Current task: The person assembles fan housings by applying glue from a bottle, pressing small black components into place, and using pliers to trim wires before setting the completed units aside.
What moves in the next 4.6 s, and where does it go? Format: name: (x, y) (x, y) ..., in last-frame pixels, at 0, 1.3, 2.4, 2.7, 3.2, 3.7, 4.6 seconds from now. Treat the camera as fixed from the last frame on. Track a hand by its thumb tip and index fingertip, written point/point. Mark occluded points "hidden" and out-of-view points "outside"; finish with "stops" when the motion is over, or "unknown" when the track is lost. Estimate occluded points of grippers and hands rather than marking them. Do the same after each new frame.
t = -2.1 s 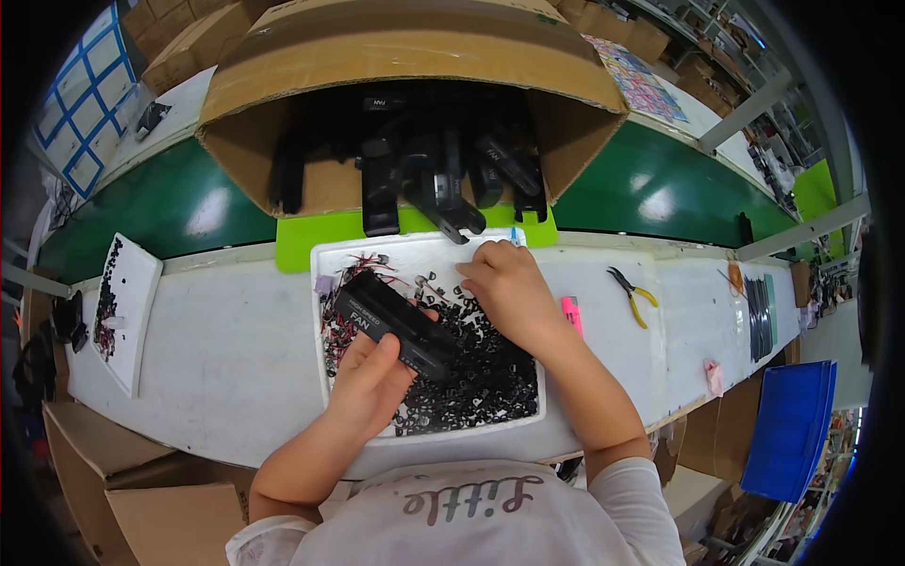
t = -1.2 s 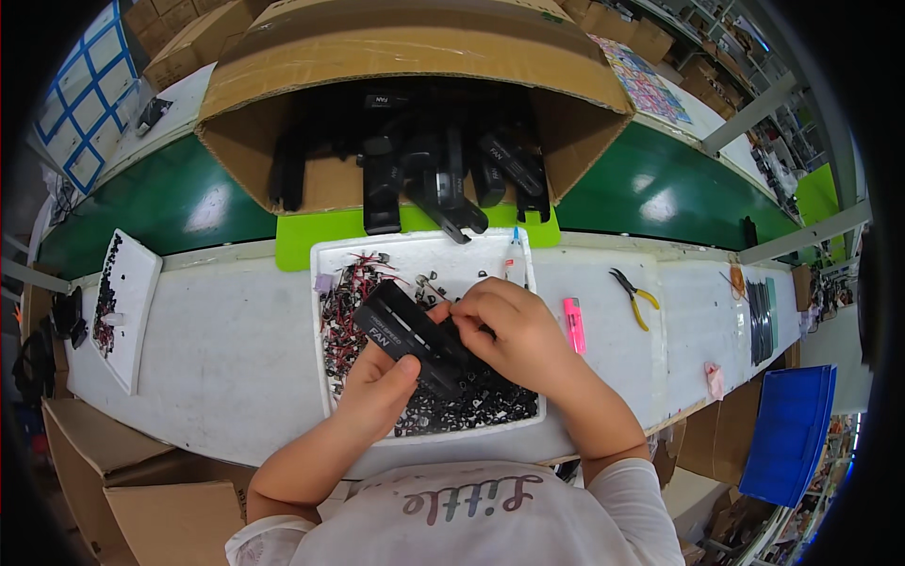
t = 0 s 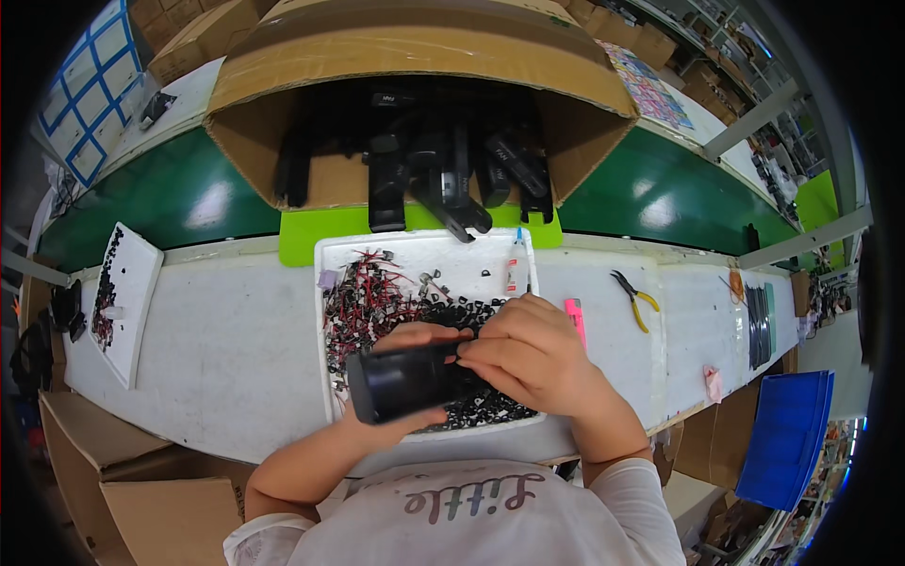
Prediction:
black plastic fan housing: (407, 379) (429, 419) (410, 340) (410, 341) (411, 354) stops
glue bottle with blue nozzle: (516, 266) (516, 266) (530, 255) (575, 239) (566, 363) (550, 377) (599, 312)
left hand: (451, 418)/(432, 330) (465, 440)/(448, 382) (418, 364)/(426, 319) (414, 362)/(430, 323) (411, 390)/(434, 327) (414, 392)/(434, 324) (418, 393)/(419, 318)
right hand: (476, 365)/(474, 352) (474, 376)/(490, 365) (524, 262)/(532, 241) (575, 232)/(571, 229) (529, 375)/(531, 351) (501, 397)/(504, 368) (543, 312)/(552, 297)

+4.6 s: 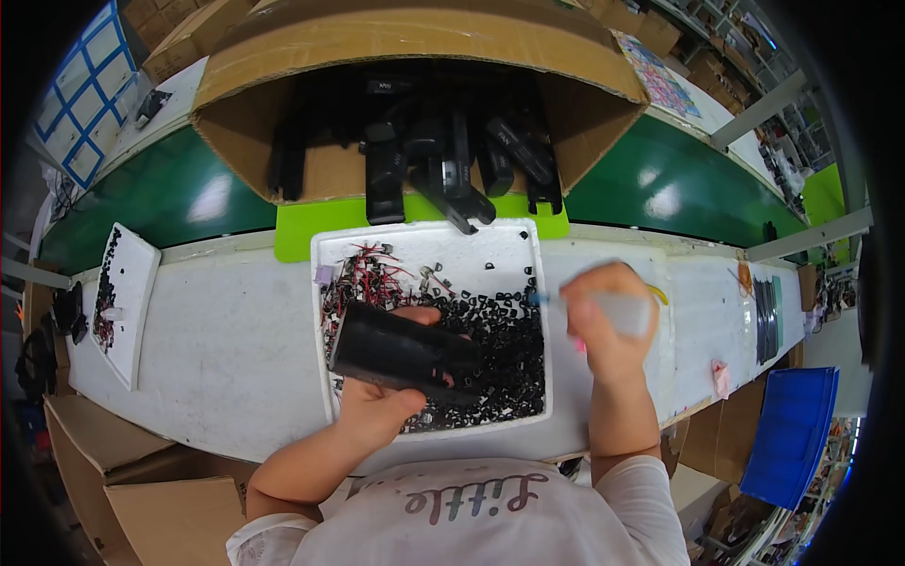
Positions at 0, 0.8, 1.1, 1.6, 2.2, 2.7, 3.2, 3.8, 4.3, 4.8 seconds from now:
black plastic fan housing: (403, 354) (364, 314) (359, 308) (385, 344) (422, 366) (432, 377) (441, 386) (440, 379) (433, 378) (600, 247)
glue bottle with blue nozzle: (608, 311) (517, 251) stops
small component with wires: hidden hidden (443, 283) (451, 268) (463, 320) (455, 326) hidden hidden hidden hidden
left hand: (417, 394)/(419, 315) (316, 328)/(334, 277) (352, 319)/(352, 266) (373, 331)/(414, 296) (404, 337)/(449, 316) (419, 344)/(461, 334) (429, 352)/(465, 338) (431, 352)/(462, 336) (418, 328)/(462, 320) (490, 454)/(558, 419)
right hand: (548, 308)/(558, 293) (468, 297)/(469, 287) (450, 286)/(449, 276) (464, 273)/(459, 267) (483, 330)/(472, 316) (478, 335)/(472, 326) (475, 345)/(484, 334) (463, 340)/(470, 333) (495, 365)/(486, 327) (603, 287)/(610, 274)

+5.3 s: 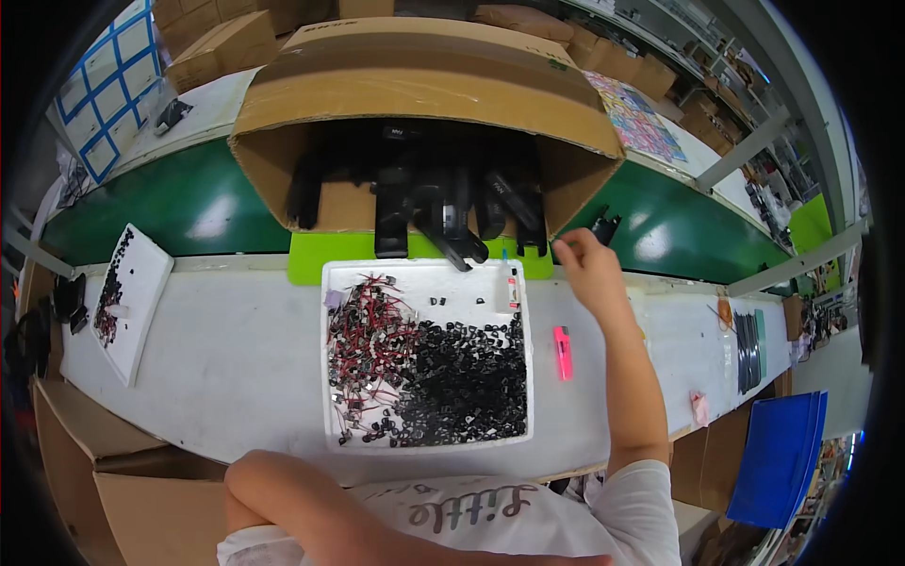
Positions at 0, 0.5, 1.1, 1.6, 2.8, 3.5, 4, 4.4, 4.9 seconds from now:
black plastic fan housing: (515, 204) (505, 197) (467, 207) (412, 322) (397, 337) (416, 378) (420, 361) (409, 343) (407, 342)
left hand: outside (391, 514)/(518, 474) (463, 403)/(486, 396) (430, 336)/(443, 319) (420, 379)/(424, 344) (450, 407)/(431, 347) (436, 406)/(430, 356) (419, 381)/(433, 359) (408, 377)/(425, 357)
right hand: (560, 248)/(570, 240) (514, 221)/(521, 198) (483, 223)/(480, 220) (476, 325)/(460, 312) (463, 323)/(465, 318) (450, 365)/(462, 354) (474, 352)/(480, 339) (524, 306)/(501, 291) (536, 354)/(515, 348)

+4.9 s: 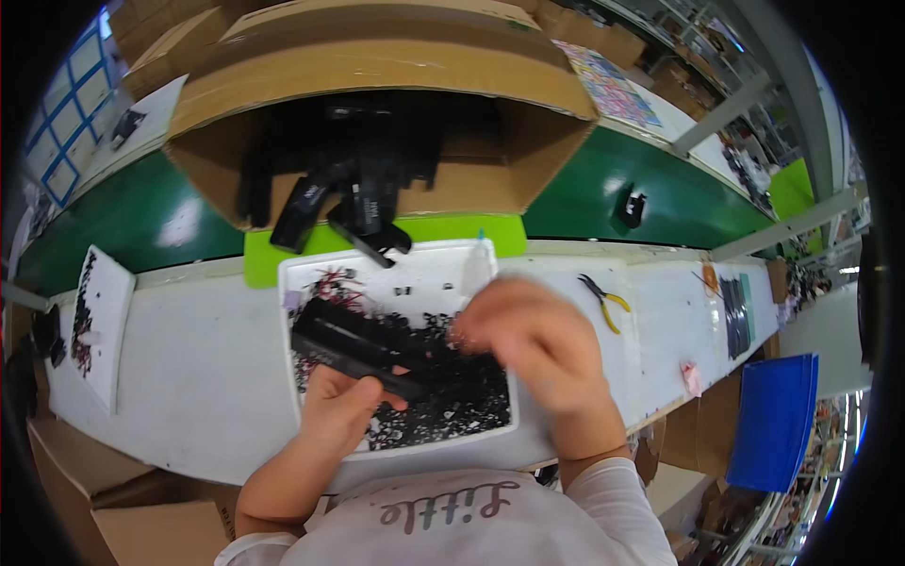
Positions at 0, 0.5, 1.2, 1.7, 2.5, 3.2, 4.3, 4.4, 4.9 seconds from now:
black plastic fan housing: (361, 348) (357, 346) (363, 344) (367, 346) (375, 363) (374, 363) (392, 351) (394, 354) (396, 362)
glue bottle with blue nozzle: (478, 269) (478, 269) (478, 269) (478, 269) (505, 392) (511, 393) (476, 267) stops
left hand: (374, 379)/(392, 354) (371, 375)/(391, 350) (376, 370)/(389, 343) (387, 378)/(399, 353) (398, 406)/(399, 362) (399, 402)/(397, 357) (393, 381)/(375, 304) (393, 381)/(379, 306) (386, 388)/(392, 312)
right hand: (509, 349)/(485, 343) outside outside (490, 286)/(468, 268) (455, 400)/(459, 373) (472, 399)/(470, 371) (440, 314)/(445, 306) (439, 318)/(442, 309) (434, 345)/(431, 329)

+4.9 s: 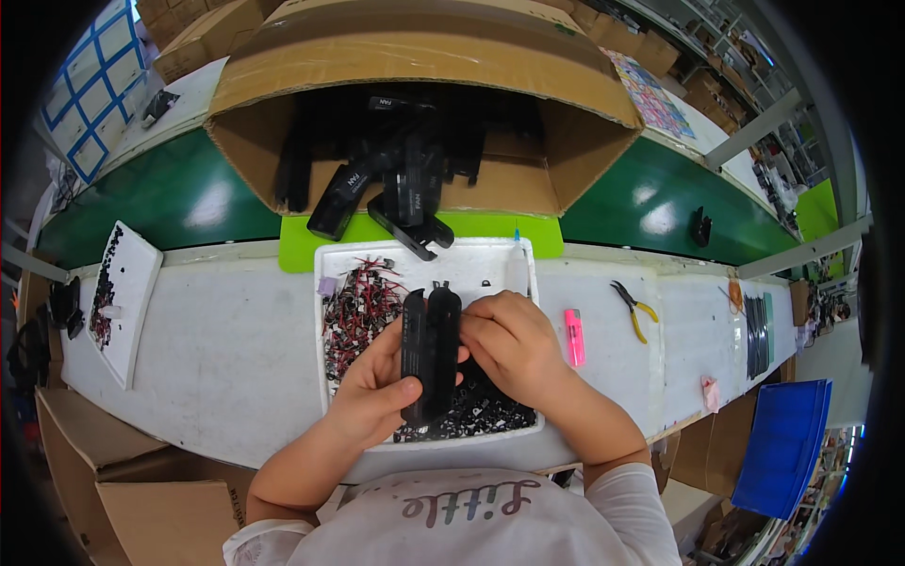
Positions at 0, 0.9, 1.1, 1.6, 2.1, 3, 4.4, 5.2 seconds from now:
black plastic fan housing: (430, 355) (447, 376) (446, 377) (435, 361) (434, 360) (433, 364) (389, 332) (372, 317)
glue bottle with blue nozzle: (516, 269) (516, 269) (516, 269) (516, 269) (512, 273) (527, 366) (514, 264) (514, 264)
left hand: (420, 380)/(427, 306) (461, 415)/(445, 349) (461, 415)/(444, 349) (441, 397)/(434, 330) (431, 383)/(438, 333) (429, 389)/(441, 333) (375, 345)/(399, 313) (354, 329)/(382, 300)
right hand: (467, 341)/(466, 324) (458, 368)/(468, 354) (455, 369)/(464, 357) (504, 296)/(503, 287) (532, 283)/(509, 267) (490, 374)/(492, 342) (463, 305)/(451, 286) (438, 337)/(433, 327)

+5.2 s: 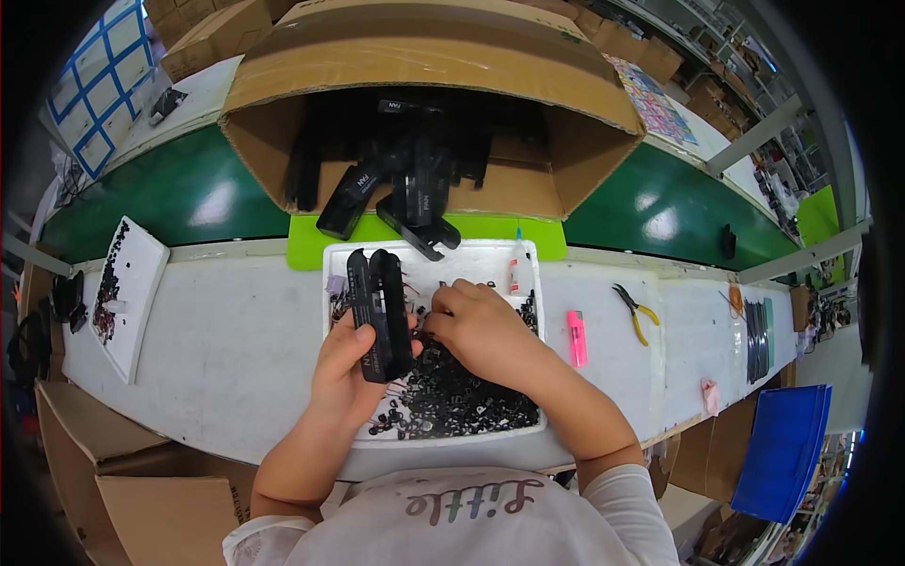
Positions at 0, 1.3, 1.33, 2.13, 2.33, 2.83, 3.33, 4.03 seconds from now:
black plastic fan housing: (380, 314) (428, 347) (427, 348) (449, 364) (449, 363) (447, 351) (615, 226) (649, 209)
left hand: (362, 326)/(390, 299) (406, 353)/(439, 333) (406, 354)/(440, 335) (433, 371)/(464, 357) (435, 370)/(464, 357) (420, 349)/(466, 342) (396, 256)/(361, 206) (345, 143)/(297, 155)
right hand: (443, 336)/(439, 327) (476, 330)/(468, 316) (477, 332)/(467, 319) (464, 346)/(470, 332) (456, 349)/(462, 338) (484, 382)/(484, 357) (613, 264)/(619, 257) (487, 178)/(496, 166)

